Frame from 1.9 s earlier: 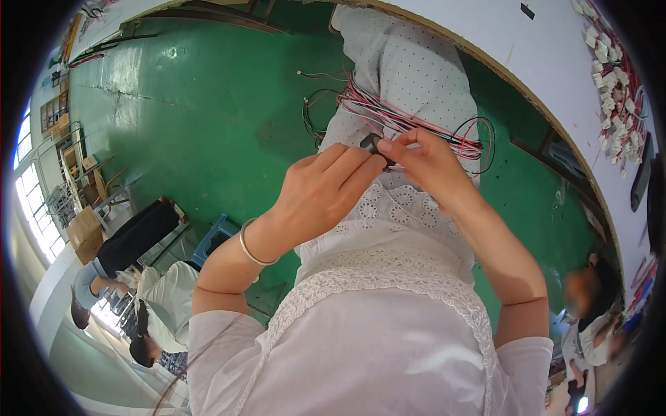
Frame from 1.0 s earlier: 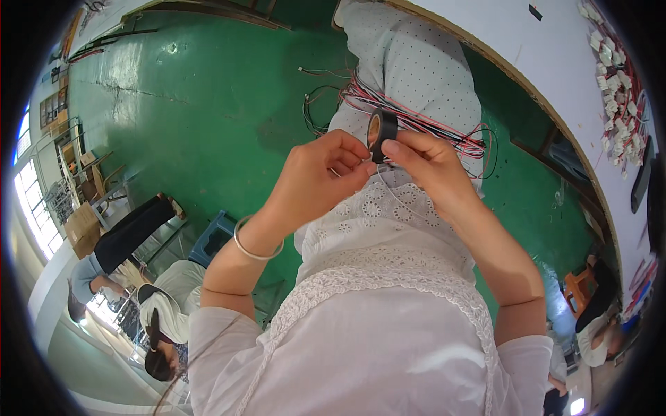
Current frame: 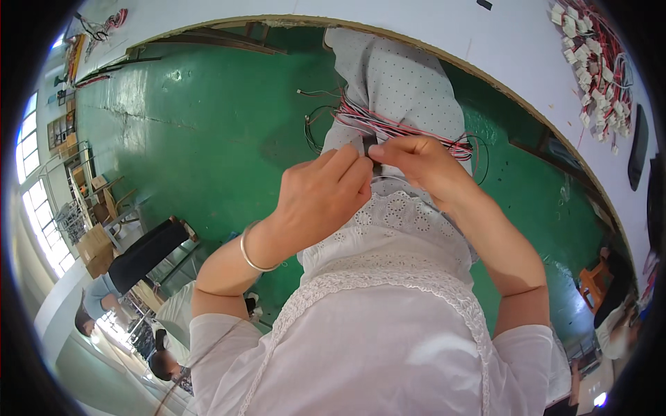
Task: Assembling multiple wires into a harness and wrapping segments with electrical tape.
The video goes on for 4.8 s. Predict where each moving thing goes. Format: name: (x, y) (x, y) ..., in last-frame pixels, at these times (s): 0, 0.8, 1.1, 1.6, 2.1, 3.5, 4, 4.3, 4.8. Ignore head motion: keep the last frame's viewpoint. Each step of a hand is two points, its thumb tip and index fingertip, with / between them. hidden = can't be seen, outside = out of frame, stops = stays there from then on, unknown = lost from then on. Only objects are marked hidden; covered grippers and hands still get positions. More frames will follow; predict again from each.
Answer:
black electrical tape roll: (371, 153) (380, 157) (394, 130) (404, 135) (388, 160) (425, 153) (428, 178) (427, 209) (433, 173)
red, black and gray wire harness: (382, 177) (399, 166) (396, 159) (396, 163) (401, 156) (412, 178) (444, 192) (426, 178) (446, 183)
left hand: (361, 171)/(358, 172) (356, 177)/(360, 174) (367, 161)/(371, 161) (379, 159)/(379, 164) (374, 161)/(375, 159) (387, 166)/(405, 165) (395, 176)/(405, 189) (404, 149)/(405, 177) (412, 198)/(403, 183)
right hand: (374, 153)/(371, 160) (410, 173)/(402, 154) (406, 166)/(404, 149) (419, 160)/(398, 140) (412, 152)/(411, 158) (433, 186)/(418, 155) (432, 212)/(424, 181) (441, 237)/(435, 216) (458, 198)/(456, 183)

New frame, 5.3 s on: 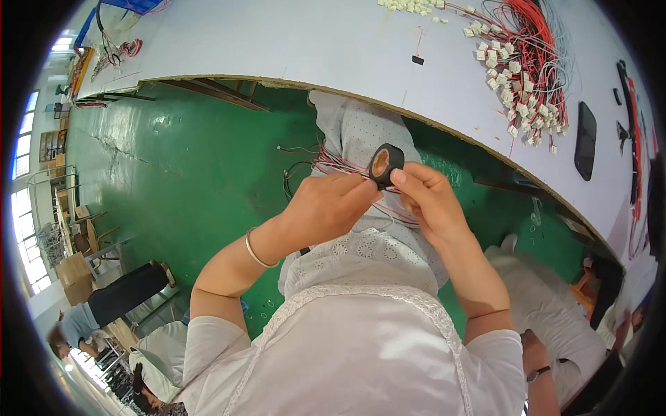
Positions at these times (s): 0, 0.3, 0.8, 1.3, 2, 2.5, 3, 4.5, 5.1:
black electrical tape roll: (386, 165) (391, 233) (388, 174) (391, 230) (399, 207) (399, 169) (411, 209) (401, 172) (397, 203)
red, black and gray wire harness: (389, 190) (392, 211) (392, 195) (390, 211) (404, 204) (398, 191) (398, 197) (396, 192) (399, 211)
left hand: (375, 201)/(364, 197) (365, 201)/(367, 220) (382, 200)/(376, 188) (372, 223)/(377, 225) (389, 225)/(372, 213) (384, 201)/(376, 198) (390, 207)/(381, 213) (388, 200)/(382, 195) (389, 227)/(378, 222)
right hand: (393, 176)/(386, 181) (411, 244)/(405, 232) (394, 177)/(392, 179) (410, 250)/(402, 230) (417, 210)/(417, 199) (412, 175)/(402, 181) (421, 194)/(420, 203) (406, 175)/(402, 189) (415, 203)/(414, 215)

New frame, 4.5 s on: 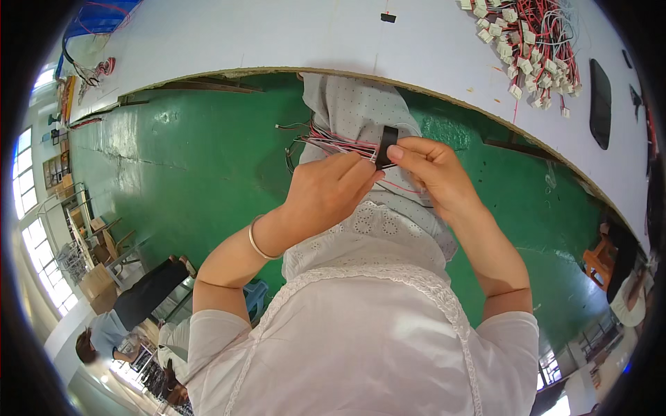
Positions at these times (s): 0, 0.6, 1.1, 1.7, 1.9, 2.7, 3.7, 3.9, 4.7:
black electrical tape roll: (387, 147) (384, 183) (401, 173) (390, 169) (392, 160) (405, 202) (376, 160) (371, 146) (383, 128)
red, black and gray wire harness: (384, 170) (388, 191) (377, 188) (389, 183) (394, 184) (394, 193) (380, 106) (376, 105) (385, 158)
left hand: (377, 179)/(368, 174) (379, 208)/(367, 204) (372, 185)/(368, 199) (381, 193)/(373, 183) (380, 186)/(379, 181) (381, 202)/(380, 191) (346, 49)/(341, 47) (366, 31)/(375, 17) (362, 163)/(354, 159)
right hand: (392, 150)/(391, 165) (405, 181)/(405, 194) (422, 187)/(409, 197) (397, 171)/(400, 179) (393, 162)/(393, 164) (417, 200)/(411, 189) (386, 134)/(386, 140) (390, 118)/(384, 123) (402, 134)/(382, 138)

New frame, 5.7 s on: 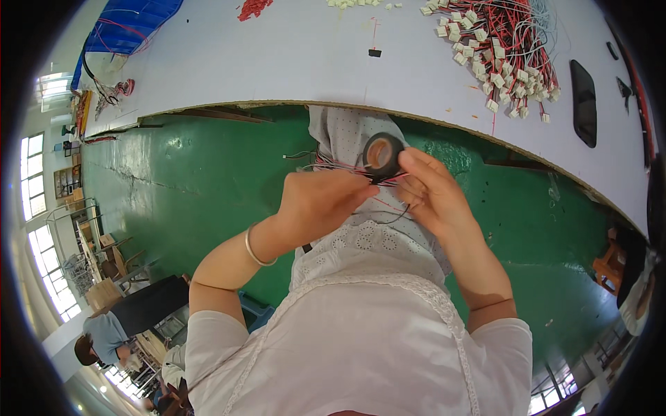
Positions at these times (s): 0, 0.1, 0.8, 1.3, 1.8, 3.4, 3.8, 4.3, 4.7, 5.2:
black electrical tape roll: (382, 156) (402, 168) (393, 175) (389, 212) (346, 136) (376, 167) (384, 224) (398, 193) (404, 205) (410, 134)
red, black and gray wire harness: (384, 182) (376, 185) (397, 190) (391, 183) (365, 104) (369, 197) (381, 198) (383, 180) (387, 187) (379, 195)
left hand: (372, 191)/(363, 189) (368, 188)/(361, 200) (382, 197)/(376, 187) (359, 187)/(372, 177) (366, 32)/(371, 25) (360, 203)/(358, 196) (371, 200)/(372, 204) (376, 189)/(374, 184) (379, 191)/(376, 187) (364, 194)/(361, 191)
right hand: (402, 159)/(396, 173) (422, 164)/(415, 179) (404, 190)/(410, 185) (398, 203)/(393, 190) (371, 131)/(367, 136) (390, 172)/(378, 186) (407, 216)/(403, 205) (394, 199)/(401, 183) (388, 197)/(393, 195) (417, 178)/(417, 182)

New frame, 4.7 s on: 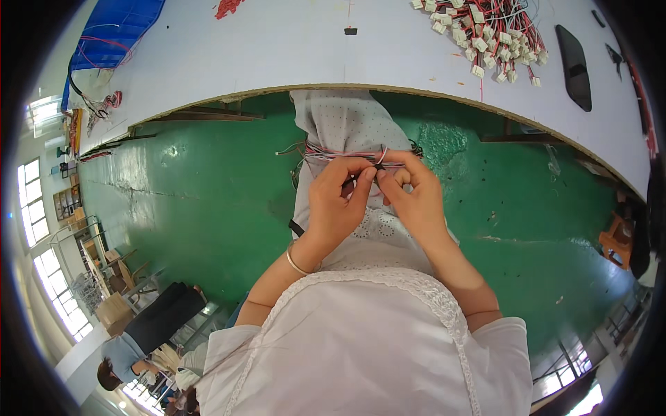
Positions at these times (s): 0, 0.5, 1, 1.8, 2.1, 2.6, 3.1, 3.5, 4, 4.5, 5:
black electrical tape roll: (396, 183) (395, 108) (388, 34) (403, 13) stops
red, black and gray wire harness: (378, 166) (370, 174) (320, 154) (374, 177) (166, 227) (313, 218) (353, 191) (337, 187) (387, 136) (390, 151) (392, 131)
left hand: (369, 171)/(366, 167) (353, 175)/(351, 172) (305, 163)/(302, 158) (243, 171)/(233, 171) (80, 220)/(81, 218) (161, 241)/(161, 245) (344, 216)/(344, 194) (264, 213)/(267, 211) (364, 152)/(381, 151) (378, 153)/(389, 163) (383, 131)/(390, 143)
right hand: (380, 177)/(386, 175) (409, 157)/(410, 160) (389, 48)/(378, 30) (428, 175)/(432, 196) (638, 237)/(618, 243) (649, 161)/(643, 165) (354, 184)/(389, 186) (425, 155)/(452, 156) (398, 135)/(394, 118) (564, 66)/(594, 75) (557, 71)/(590, 77)

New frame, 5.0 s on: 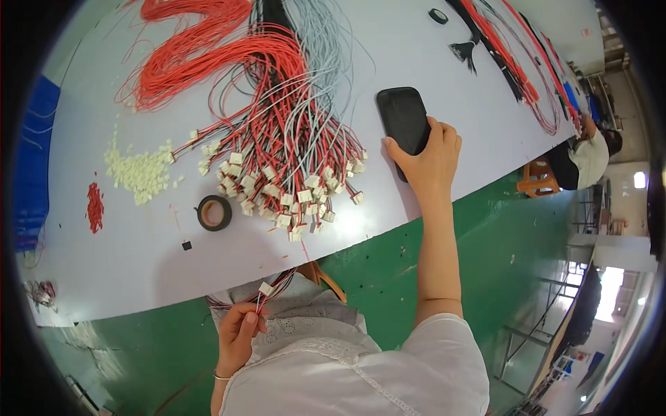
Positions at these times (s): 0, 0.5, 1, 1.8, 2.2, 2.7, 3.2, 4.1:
black electrical tape roll: (214, 212) (214, 212) (214, 212) (214, 212) (214, 212) (214, 212) (212, 219) (257, 329)
red, black and gray wire harness: (259, 306) (257, 304) (257, 320) (237, 342) (239, 364) (244, 345) (253, 316) (247, 324)
left hand: (252, 312)/(263, 313) (253, 311)/(262, 310) (260, 325)/(265, 320) (223, 374)/(192, 358) (237, 377)/(230, 370) (244, 361)/(242, 359) (255, 328)/(265, 326) (253, 339)/(247, 326)
right hand: (392, 142)/(433, 119) (390, 145)/(429, 122) (393, 142)/(431, 124) (250, 341)/(254, 341) (252, 354)/(257, 350) (254, 336)/(255, 329) (223, 226)/(204, 213) (269, 331)/(260, 324)

